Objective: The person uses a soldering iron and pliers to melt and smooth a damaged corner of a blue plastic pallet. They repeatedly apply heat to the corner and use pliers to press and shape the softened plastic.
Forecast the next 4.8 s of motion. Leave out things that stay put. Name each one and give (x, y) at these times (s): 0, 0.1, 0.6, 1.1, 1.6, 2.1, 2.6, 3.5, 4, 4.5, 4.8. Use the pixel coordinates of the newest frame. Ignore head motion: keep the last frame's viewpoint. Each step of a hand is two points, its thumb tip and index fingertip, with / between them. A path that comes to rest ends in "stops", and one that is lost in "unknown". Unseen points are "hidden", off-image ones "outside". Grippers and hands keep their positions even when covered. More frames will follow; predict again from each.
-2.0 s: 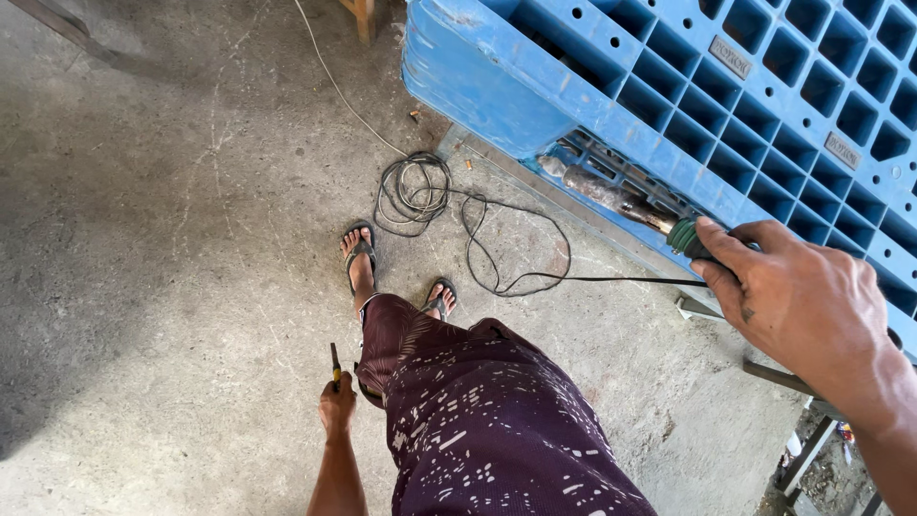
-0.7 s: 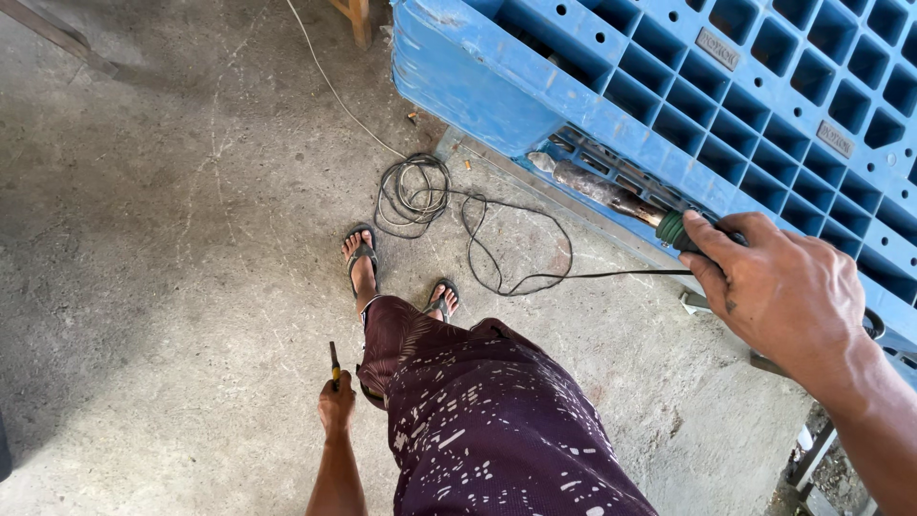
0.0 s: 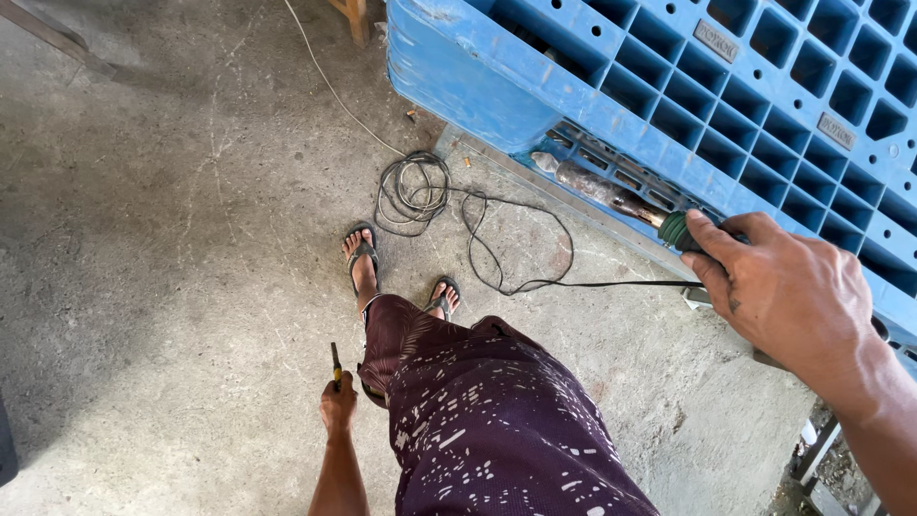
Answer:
green-handled soldering iron: (658, 221) (660, 217) (657, 220) (652, 215) (646, 221) (637, 205) (648, 210) (644, 218) (648, 226) (662, 231) (649, 222)
yellow and black hand tool: (337, 370) (337, 371) (340, 374) (342, 369) (342, 371) (340, 370) (342, 372) (332, 378) (304, 343) stops
left hand: (348, 358)/(355, 382) (347, 359)/(355, 382) (351, 361)/(357, 384) (352, 355)/(356, 377) (352, 358)/(358, 380) (351, 357)/(358, 382) (352, 357)/(358, 380) (346, 361)/(343, 381) (318, 332)/(315, 352) stops
right hand: (691, 264)/(694, 222) (698, 262)/(700, 221) (691, 263)/(697, 223) (686, 256)/(692, 218) (681, 263)/(685, 223) (675, 254)/(674, 208) (682, 260)/(684, 210) (693, 271)/(681, 221) (677, 272)/(675, 229) (691, 273)/(690, 237) (679, 266)/(673, 227)

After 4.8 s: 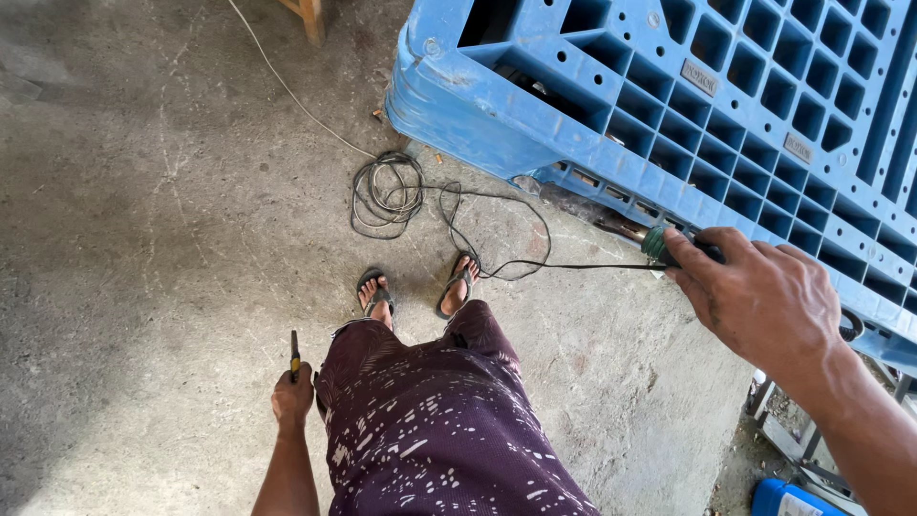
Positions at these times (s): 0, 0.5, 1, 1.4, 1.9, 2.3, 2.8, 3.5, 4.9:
green-handled soldering iron: (642, 235) (645, 236) (640, 244) (649, 241) (652, 239) (644, 235) (640, 239) (637, 234) (628, 221)
right hand: (674, 280)/(666, 239) (680, 285)/(672, 241) (672, 294)/(667, 245) (679, 287)/(678, 242) (684, 285)/(682, 242) (676, 283)/(674, 242) (669, 286)/(669, 241) (666, 280)/(662, 239) (659, 262)/(660, 229)

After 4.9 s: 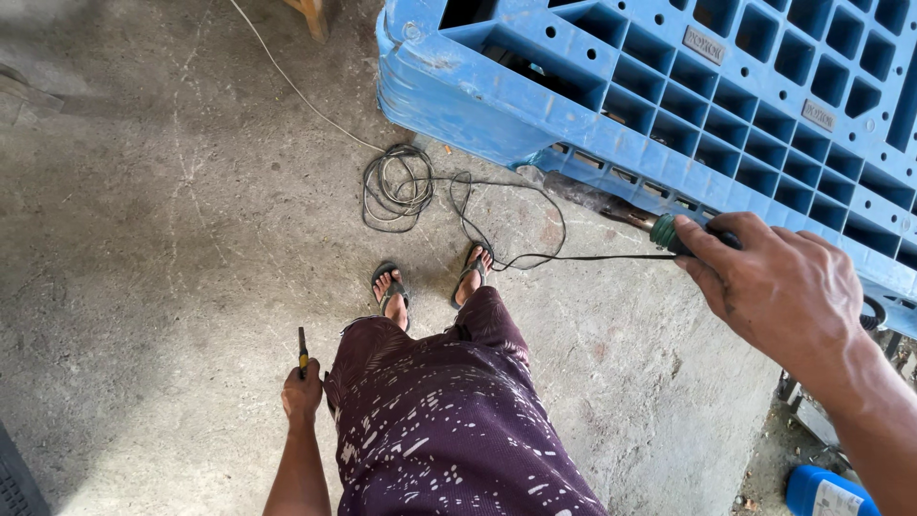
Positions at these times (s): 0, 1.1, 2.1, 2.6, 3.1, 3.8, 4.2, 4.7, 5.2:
green-handled soldering iron: (649, 224) (644, 222) (664, 229) (652, 238) (658, 228) (633, 224) (650, 224) (647, 246) (646, 240)
right hand: (681, 268)/(684, 232) (673, 265)/(673, 228) (690, 273)/(702, 233) (677, 278)/(683, 243) (686, 272)/(695, 236) (662, 266)/(665, 231) (678, 266)/(682, 228) (671, 285)/(681, 251) (670, 282)/(679, 247)

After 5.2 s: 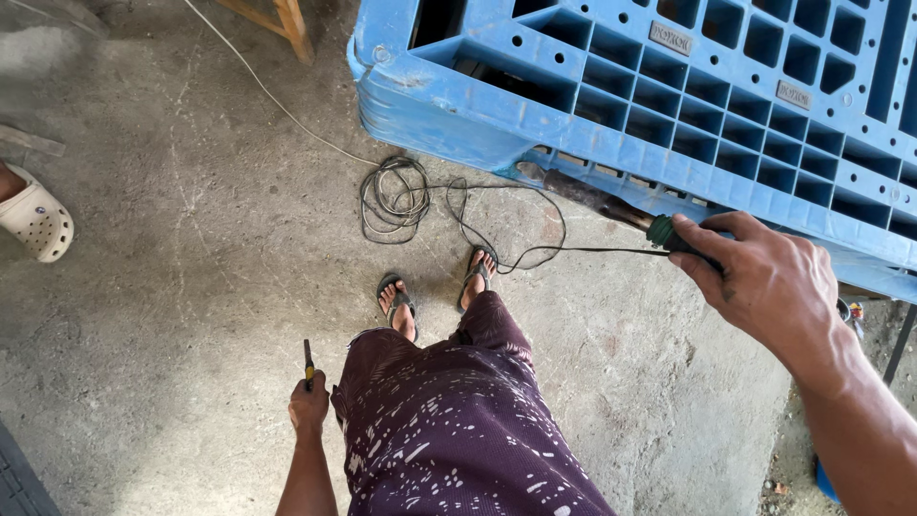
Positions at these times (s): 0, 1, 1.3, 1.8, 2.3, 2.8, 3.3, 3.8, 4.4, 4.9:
green-handled soldering iron: (646, 222) (647, 224) (648, 234) (647, 225) (651, 242) (523, 337) (501, 348) (510, 341) (529, 339) (513, 336)
yellow and black hand tool: (309, 370) (306, 376) (304, 377) (306, 374) (301, 379) (279, 355) (142, 269) (202, 254) (192, 258) (202, 251)
left hand: (322, 358)/(323, 378) (320, 364)/(319, 385) (318, 364)/(315, 383) (319, 363)/(315, 380) (317, 360)/(295, 377) (292, 345)/(290, 369) (174, 261)/(140, 282) (220, 256)/(194, 268) (217, 255)/(185, 266) (225, 251)/(197, 259)
right hand: (674, 262)/(680, 226) (674, 260)/(682, 229) (673, 269)/(684, 239) (674, 264)/(682, 233) (681, 286)/(699, 249) (526, 374)/(538, 351) (492, 385)/(509, 364) (502, 375)/(523, 356) (518, 371)/(543, 356) (504, 370)/(529, 350)

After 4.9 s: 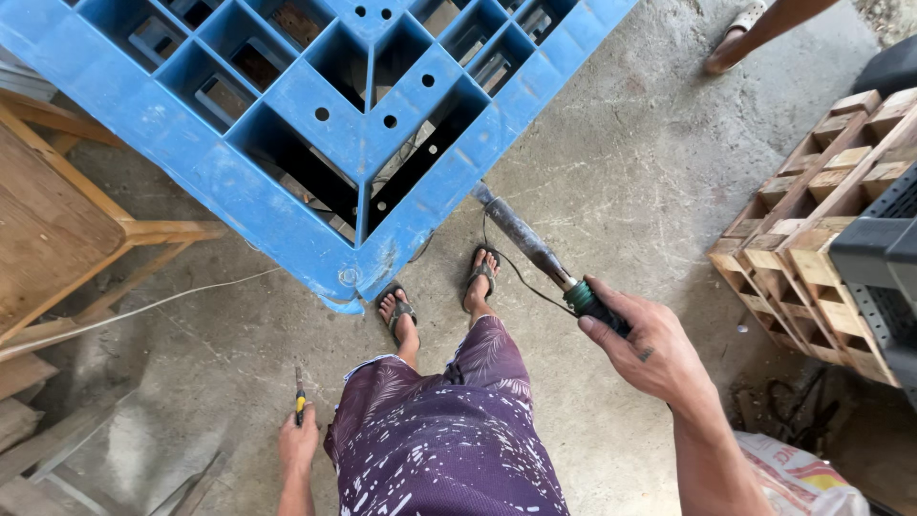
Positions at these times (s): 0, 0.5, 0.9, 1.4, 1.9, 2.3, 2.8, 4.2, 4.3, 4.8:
green-handled soldering iron: (566, 282) (565, 275) (571, 265) (542, 279) (479, 247) (455, 263) (469, 253) (530, 327) (529, 328) (544, 325)
yellow and black hand tool: (299, 400) (293, 402) (296, 403) (291, 407) (258, 407) (269, 405) (275, 400) (335, 288) (334, 284) (350, 278)
left hand: (311, 388)/(304, 403) (306, 389)/(296, 403) (309, 390)/(297, 404) (308, 390)/(299, 411) (282, 396)/(265, 419) (289, 395)/(271, 417) (294, 396)/(278, 416) (341, 300)/(361, 297) (341, 295)/(363, 294) (362, 289)/(381, 288)
right hand: (583, 323)/(589, 278) (582, 316)/(587, 273) (584, 307)/(592, 263) (538, 326)/(552, 283) (476, 283)/(481, 253) (455, 302)/(458, 269) (465, 291)/(472, 261) (526, 357)/(536, 338) (526, 358)/(535, 342) (536, 351)/(543, 341)

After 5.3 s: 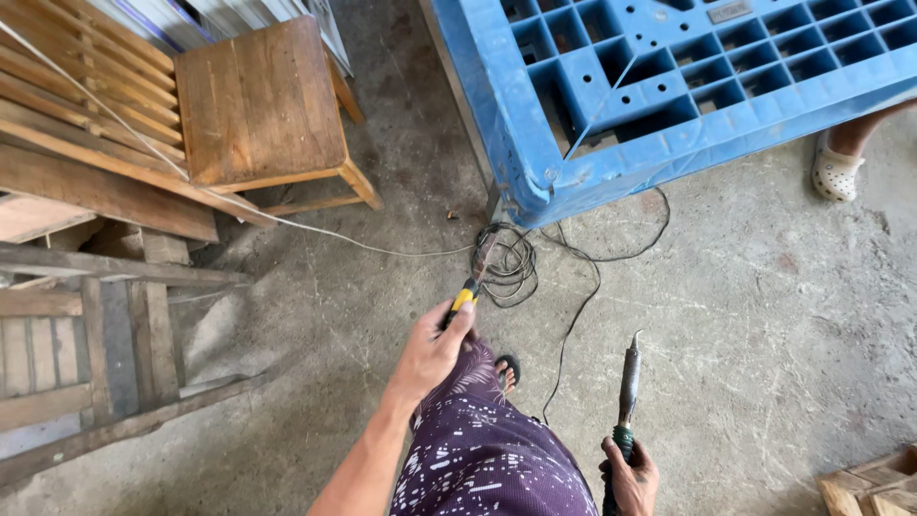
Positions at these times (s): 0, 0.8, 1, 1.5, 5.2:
green-handled soldering iron: (625, 420) (694, 375) (680, 441) (684, 436) hidden
yellow and black hand tool: (466, 294) (646, 365) (635, 310) (614, 320) hidden
left hand: (472, 309)/(477, 326) (643, 387)/(628, 398) (649, 342)/(629, 357) (631, 329)/(610, 346) unknown
right hand: (604, 434)/(610, 434) (664, 458)/(659, 461) (653, 464)/(657, 461) (659, 453)/(656, 452) outside

